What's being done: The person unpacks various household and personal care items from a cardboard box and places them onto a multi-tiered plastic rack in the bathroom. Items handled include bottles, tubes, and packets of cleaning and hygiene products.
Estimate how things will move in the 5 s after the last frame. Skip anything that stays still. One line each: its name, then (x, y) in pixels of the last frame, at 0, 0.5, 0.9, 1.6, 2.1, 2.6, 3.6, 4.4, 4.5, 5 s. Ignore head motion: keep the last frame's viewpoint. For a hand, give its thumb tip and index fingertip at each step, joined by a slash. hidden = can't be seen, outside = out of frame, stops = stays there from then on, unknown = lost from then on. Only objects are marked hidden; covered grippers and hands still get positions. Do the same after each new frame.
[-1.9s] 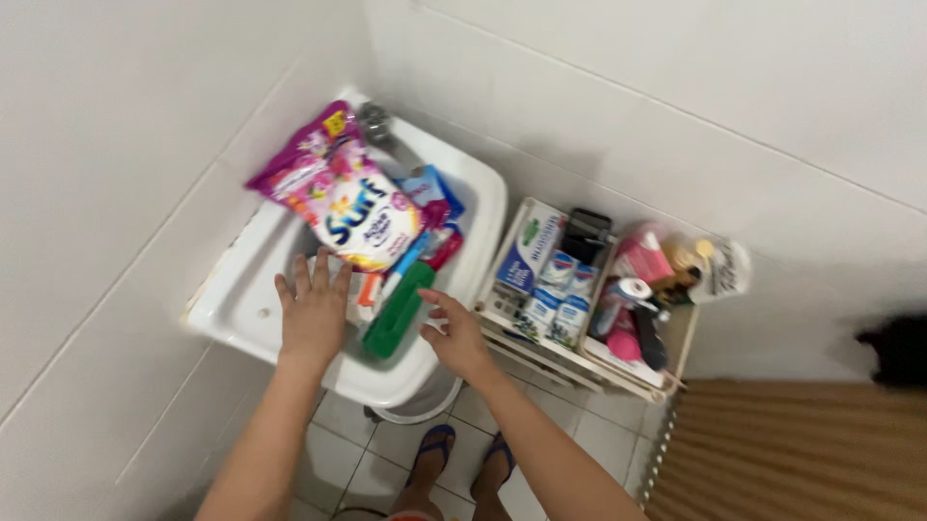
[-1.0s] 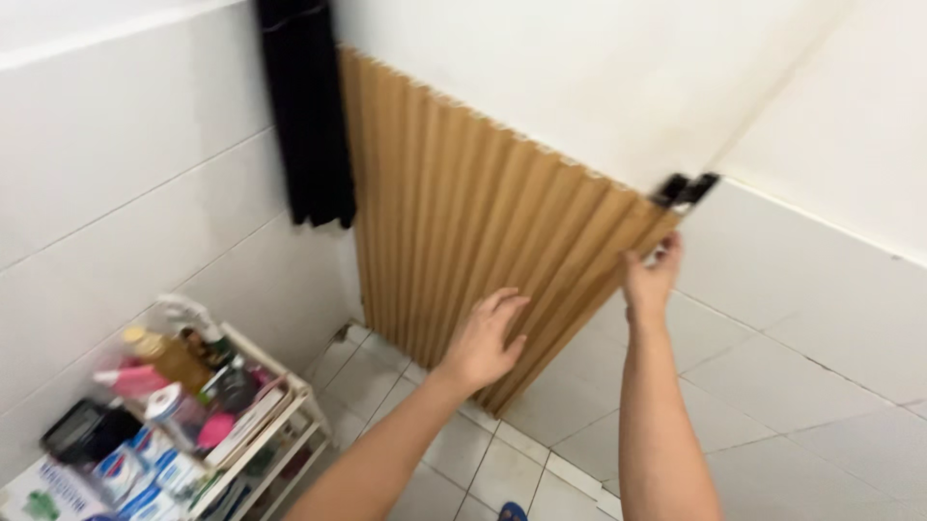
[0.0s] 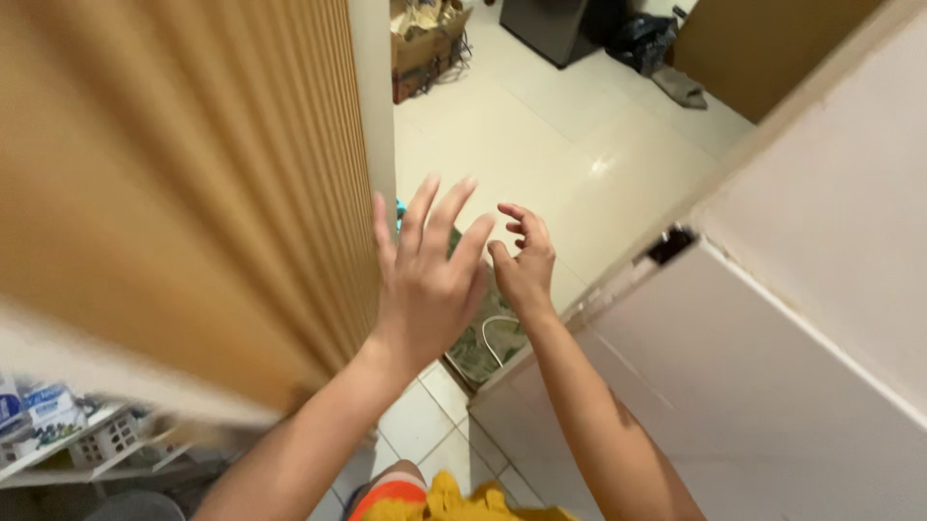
wood-slatted bathroom door: (203, 188) (203, 188) outside hidden hidden hidden hidden hidden hidden hidden
Glade spray can with pink cap: hidden hidden hidden hidden hidden hidden hidden (430, 53) (428, 53) (426, 28)
brown paper bag: (422, 14) (422, 14) (422, 14) (422, 14) (422, 14) (422, 14) (425, 32) (434, 75) stops
left hand: (490, 273)/(491, 237) (406, 205)/(408, 174) (371, 128)/(371, 107) (469, 12)/outside outside outside outside (437, 50)/(425, 59) (434, 49)/(424, 59) (431, 25)/(420, 30)
right hand: (494, 239)/(501, 208) (459, 128)/(473, 103) (481, 90)/(494, 68) outside outside outside outside (441, 52)/(433, 53) (447, 58)/(438, 62) (444, 38)/(442, 42)

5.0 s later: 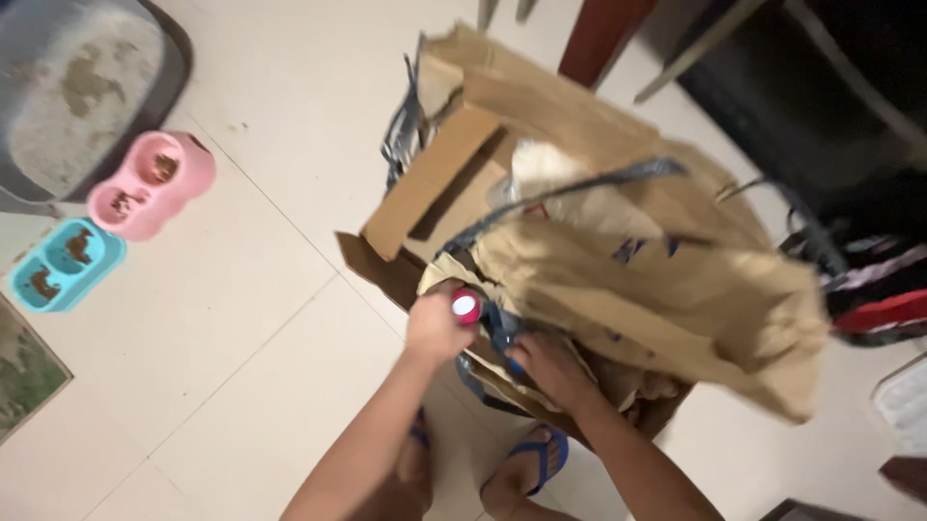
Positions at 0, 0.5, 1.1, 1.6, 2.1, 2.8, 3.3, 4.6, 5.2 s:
Glade spray can with pink cap: (463, 308) outside hidden hidden hidden hidden hidden hidden hidden
blue Hygienix bottle: (507, 344) (397, 485) hidden hidden hidden hidden hidden hidden outside
left hand: (473, 327)/(462, 290) (52, 357)/(141, 341) unknown
right hand: (516, 355)/(517, 348) (454, 458)/(443, 361) unknown

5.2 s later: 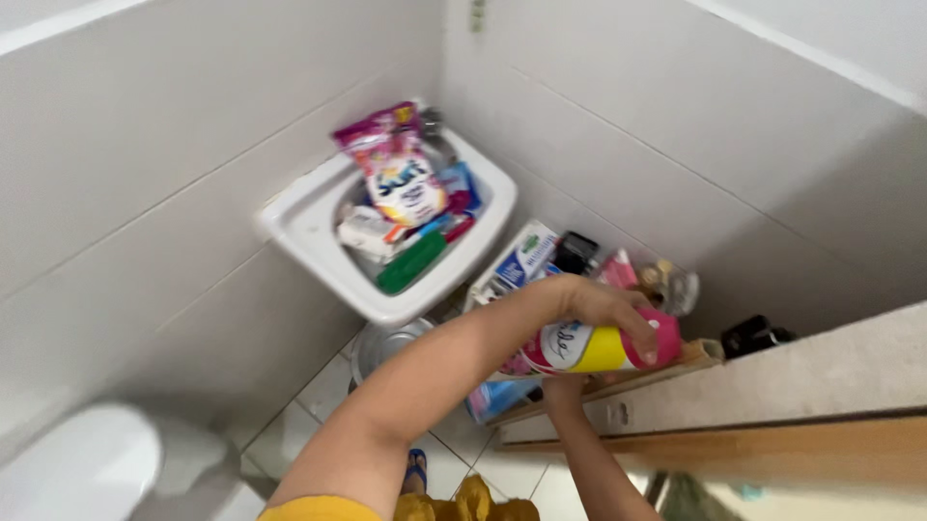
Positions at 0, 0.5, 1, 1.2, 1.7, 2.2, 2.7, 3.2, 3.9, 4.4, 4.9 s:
wood-slatted bathroom door: (739, 398) outside stops
Glade spray can with pink cap: (594, 344) (507, 273) (598, 268) (600, 216) (592, 196) (594, 214) (552, 215) (507, 271) (506, 281) stops
blue Hygienix bottle: (503, 395) (577, 382) (607, 398) (635, 376) (633, 357) (660, 347) (657, 315) (609, 299) (710, 305) (706, 328) (700, 319)
left hand: (652, 359)/(656, 358) (539, 221)/(534, 212) (623, 263)/(630, 231) (621, 217)/(628, 188) (605, 195)/(610, 169) (607, 217)/(610, 193) (565, 219)/(574, 195) (517, 284)/(523, 258) (559, 288)/(572, 266) (615, 348)/(623, 345) (619, 348)/(644, 326)
right hand: (548, 346)/(556, 331) (616, 357)/(631, 351) (650, 391)/(666, 386) (673, 382)/(691, 381) (671, 365)/(688, 363) (692, 353)/(708, 348) (691, 319)/(704, 311) (644, 297)/(654, 289) (726, 311)/(739, 294) (723, 334)/(737, 320) (713, 320)/(729, 315)

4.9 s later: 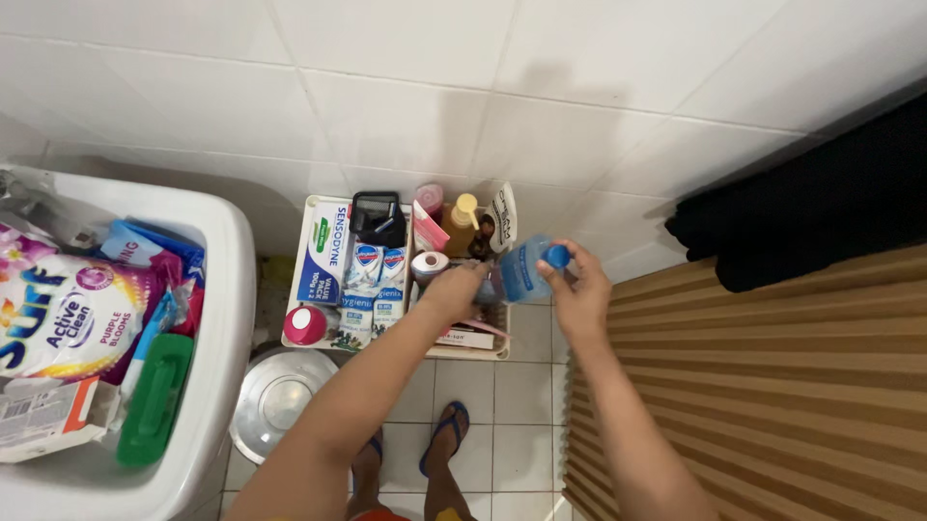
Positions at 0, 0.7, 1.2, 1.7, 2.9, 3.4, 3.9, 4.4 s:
wood-slatted bathroom door: (775, 398) (775, 398) (775, 398) (775, 398) (775, 398) (879, 467) outside (704, 435)
blue Hygienix bottle: (524, 271) (484, 278) (474, 269) (486, 268) (476, 271) (476, 271) (476, 271) hidden
left hand: (474, 310)/(487, 268) (451, 306)/(451, 273) (451, 297)/(457, 253) (460, 305)/(458, 263) outside outside outside outside
right hand: (540, 259)/(553, 241) (497, 274)/(492, 254) (475, 278)/(476, 242) (489, 276)/(488, 254) outside outside outside (922, 465)/outside

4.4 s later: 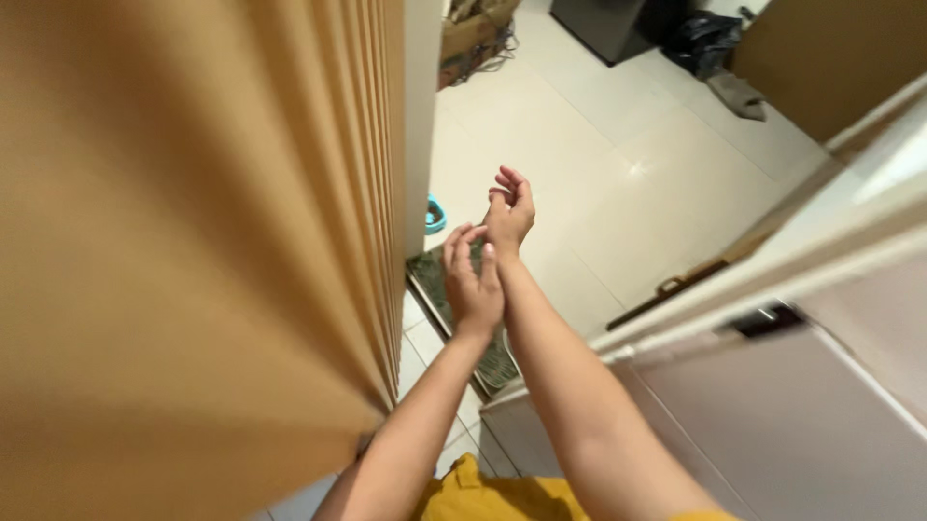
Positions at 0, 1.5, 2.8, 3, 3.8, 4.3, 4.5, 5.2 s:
brown paper bag: hidden outside outside outside outside (474, 9) stops
left hand: (490, 249)/(486, 234) outside outside outside outside outside outside outside
right hand: (499, 193)/(503, 170) outside outside outside (464, 4)/(460, 10) (462, 20)/(452, 18) (467, 11)/(455, 6) outside

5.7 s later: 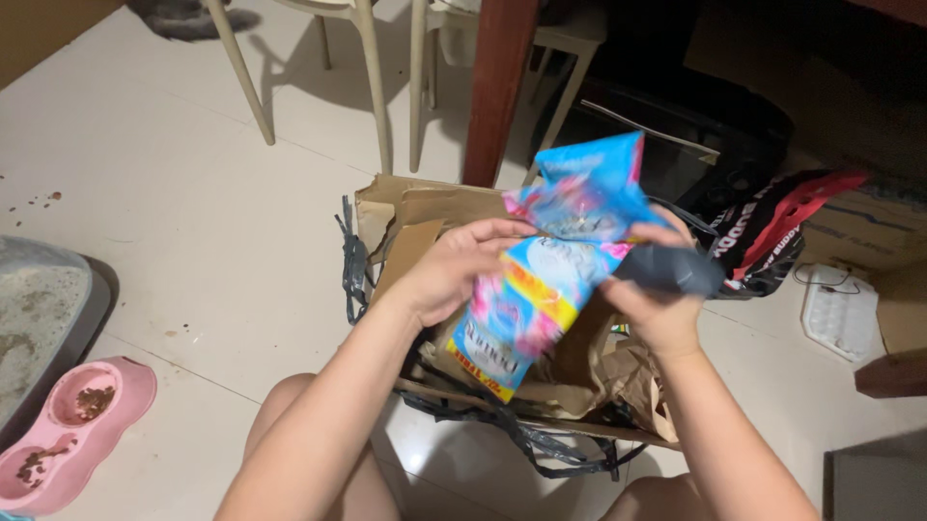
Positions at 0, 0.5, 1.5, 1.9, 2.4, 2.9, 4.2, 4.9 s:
dark gray shampoo bottle: (666, 271) (673, 238) (491, 242) (416, 257) (367, 321) (375, 334) (414, 358) (328, 339)
blue Downy sachet strip: (550, 260) (576, 211) (451, 218) (472, 239) (420, 293) (426, 306) (466, 238) (380, 286)
pink and white sachet pack: hidden hidden hidden hidden hidden hidden (408, 267) (267, 125)
left hand: (511, 273)/(532, 231) (518, 228)/(520, 212) (503, 273)/(454, 182) (452, 288)/(437, 232) (400, 342)/(392, 289) (405, 349)/(394, 299) (376, 297)/(406, 253) (273, 283)/(329, 256)
right hand: (597, 277)/(630, 229) (620, 243)/(652, 199) (484, 182)/(500, 156) (520, 361)/(517, 359) (478, 355)/(479, 346) (480, 351)/(484, 334) (429, 315)/(460, 258) (299, 154)/(294, 82)

